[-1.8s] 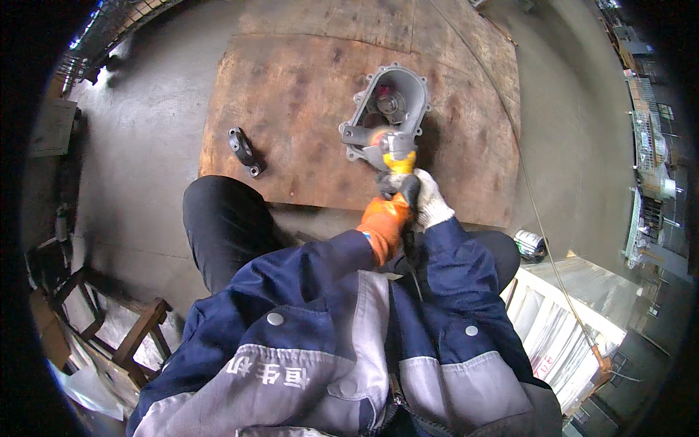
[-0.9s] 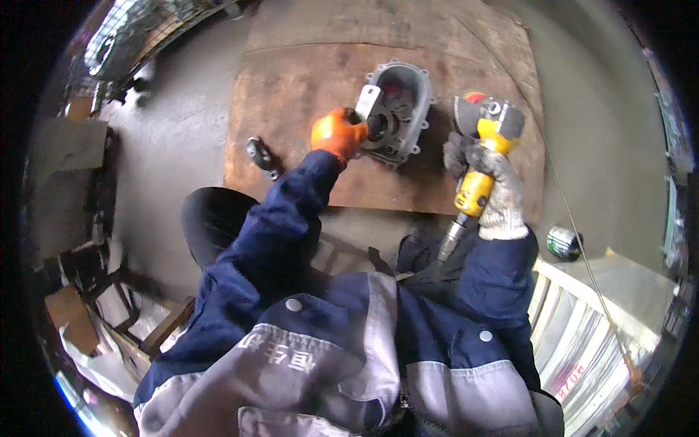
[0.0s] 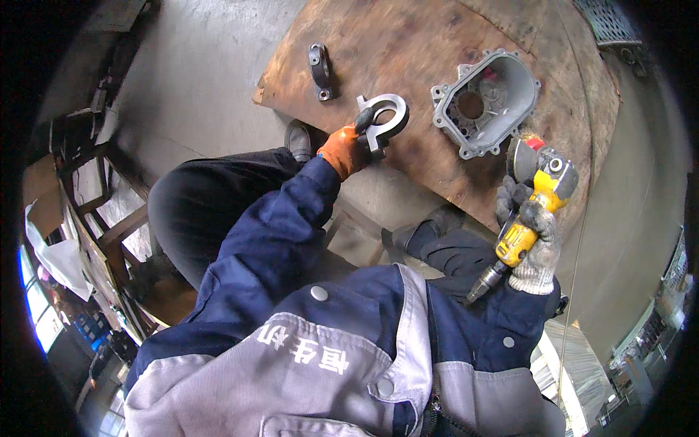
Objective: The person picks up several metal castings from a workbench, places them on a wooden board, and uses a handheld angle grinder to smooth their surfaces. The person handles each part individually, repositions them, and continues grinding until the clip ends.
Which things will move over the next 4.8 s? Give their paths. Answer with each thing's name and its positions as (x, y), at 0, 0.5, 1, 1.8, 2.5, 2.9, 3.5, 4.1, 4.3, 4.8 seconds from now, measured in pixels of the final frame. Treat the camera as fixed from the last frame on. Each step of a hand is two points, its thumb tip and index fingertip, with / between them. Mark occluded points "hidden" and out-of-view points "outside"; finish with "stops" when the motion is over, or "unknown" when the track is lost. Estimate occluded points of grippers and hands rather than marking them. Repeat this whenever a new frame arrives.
yellow angle grinder: (540, 202) (541, 205) (540, 204) (523, 190) (428, 138) (433, 138) (420, 134) (401, 144) (405, 132) (406, 132)
dark pillow block casting: (381, 119) (363, 107) (453, 77) stops
dark pillow block casting: (320, 71) (320, 71) (320, 71) (320, 71) (320, 71) (339, 74) (341, 83) (335, 82) stops
left hand: (367, 124)/(378, 122) (401, 112)/(383, 104) (443, 143)/(429, 124) (368, 97)/(371, 100) (325, 65)/(315, 45) (331, 71)/(340, 68) (332, 82)/(341, 77) (330, 85)/(343, 76) (331, 85)/(345, 76) (339, 80)/(338, 77)
right hand: (533, 209)/(516, 183) (533, 209)/(520, 186) (533, 213)/(520, 190) (515, 202)/(503, 182) (419, 153)/(412, 151) (421, 149)/(415, 147) (410, 145)/(405, 139) (390, 156)/(387, 148) (393, 149)/(391, 141) (394, 144)/(393, 138)

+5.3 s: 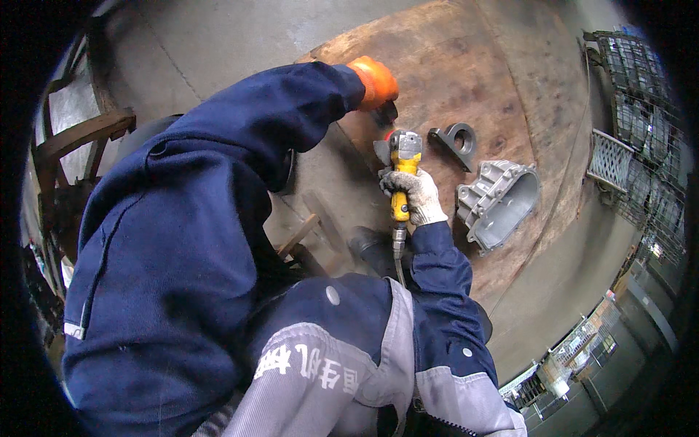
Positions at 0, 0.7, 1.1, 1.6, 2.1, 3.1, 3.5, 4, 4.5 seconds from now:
yellow angle grinder: (405, 170) (401, 170) (406, 169) (398, 172) (403, 171) (409, 168) (411, 165) (425, 189) (401, 186)
right hand: (389, 178)/(385, 170) (389, 178)/(388, 172) (392, 176)/(392, 172) (384, 180)/(385, 175) (389, 181)/(384, 174) (394, 173)/(396, 172) (397, 173)/(397, 169) (411, 196)/(409, 191) (389, 196)/(388, 188)

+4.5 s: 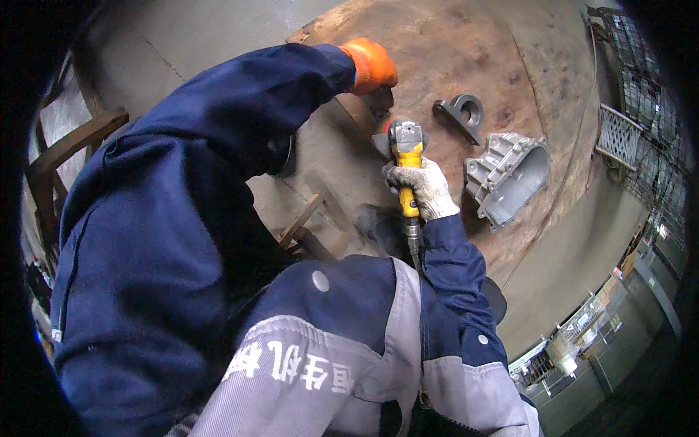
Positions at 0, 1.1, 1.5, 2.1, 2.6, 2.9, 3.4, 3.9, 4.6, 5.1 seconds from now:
yellow angle grinder: (407, 162) (398, 170) (398, 165) (451, 188) (434, 174) (415, 177) (398, 166) stops
dark pillow block casting: (379, 96) (378, 98) (381, 97) (394, 85) (377, 114) (376, 105) stops
left hand: (366, 81)/(380, 81) (364, 82)/(379, 82) (368, 82)/(379, 80) (369, 87)/(372, 76) (355, 111)/(361, 104) (370, 89)/(378, 89) (373, 89)/(375, 85) (372, 87)/(380, 89) stops
right hand: (395, 172)/(394, 164) (385, 182)/(386, 172) (386, 175)/(383, 167) (438, 199)/(433, 185) (421, 184)/(420, 177) (402, 191)/(402, 184) (385, 181)/(386, 173) stops

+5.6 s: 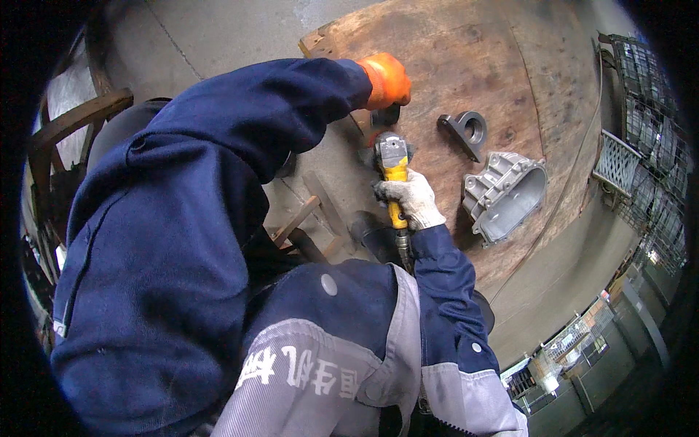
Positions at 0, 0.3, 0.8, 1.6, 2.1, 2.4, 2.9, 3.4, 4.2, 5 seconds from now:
yellow angle grinder: (394, 174) (393, 179) (420, 196) (440, 203) (418, 177) (411, 177) (419, 177) (408, 178) (412, 196) (400, 191)
dark pillow block casting: (384, 111) (385, 112) (385, 113) (389, 129) (379, 134) (379, 135) (381, 135) (380, 136) (392, 128) (391, 125)
left hand: (380, 96)/(391, 97) (380, 95)/(393, 96) (378, 96)/(385, 94) (370, 142)/(367, 128) (356, 151)/(356, 139) (355, 152)/(357, 143) (357, 152)/(359, 143) (355, 152)/(358, 142) (398, 111)/(399, 105) (391, 108)/(405, 109)
right hand: (381, 188)/(382, 177) (379, 193)/(380, 184) (405, 208)/(404, 197) (428, 210)/(425, 203) (405, 189)/(404, 182) (400, 188)/(400, 182) (405, 187)/(405, 180) (397, 192)/(396, 184) (398, 210)/(399, 201) (387, 205)/(389, 193)

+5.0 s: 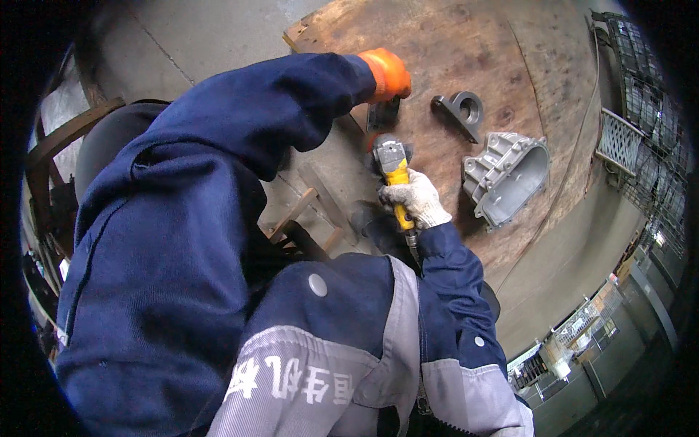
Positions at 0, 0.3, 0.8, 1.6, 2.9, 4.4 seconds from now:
yellow angle grinder: (396, 177) (404, 175) (395, 171) (481, 215) (420, 185) (478, 223)
dark pillow block casting: (382, 110) (381, 111) (383, 110) (395, 105) (391, 97) (417, 99)
left hand: (380, 92)/(395, 93) (378, 91)/(395, 92) (378, 91)/(395, 92) (373, 102)/(378, 88) (373, 81)/(392, 61) (415, 82)/(409, 87)
right hand: (383, 192)/(385, 180) (389, 189)/(390, 178) (381, 186)/(382, 178) (474, 228)/(460, 206) (407, 195)/(406, 189) (470, 232)/(463, 216)

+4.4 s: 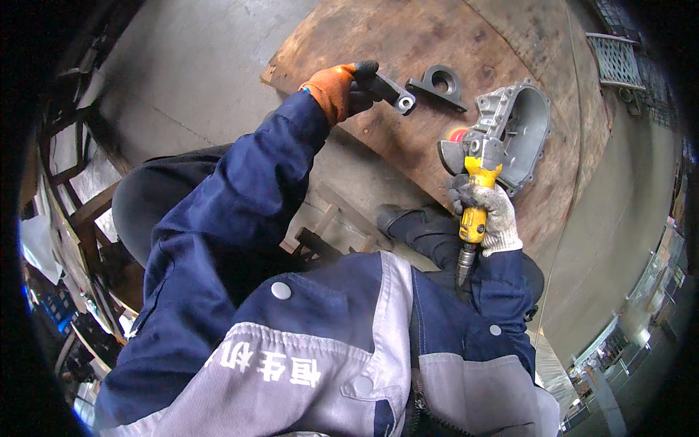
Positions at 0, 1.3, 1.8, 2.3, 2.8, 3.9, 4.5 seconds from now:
yellow angle grinder: (479, 181) (405, 160) (399, 157) (395, 157) (395, 157) (409, 174) (396, 157)
dark pillow block casting: (386, 90) (362, 97) stops
left hand: (374, 75)/(375, 82) (388, 209)/(386, 201) (422, 190)/(415, 192) (420, 204)/(415, 182) (419, 181)/(417, 182) (436, 191)/(432, 199) (417, 167)/(405, 182)
right hand: (473, 193)/(464, 180) (396, 172)/(395, 166) (389, 171)/(389, 163) (387, 173)/(387, 161) (387, 174)/(387, 161) (399, 187)/(399, 177) (386, 173)/(387, 161)

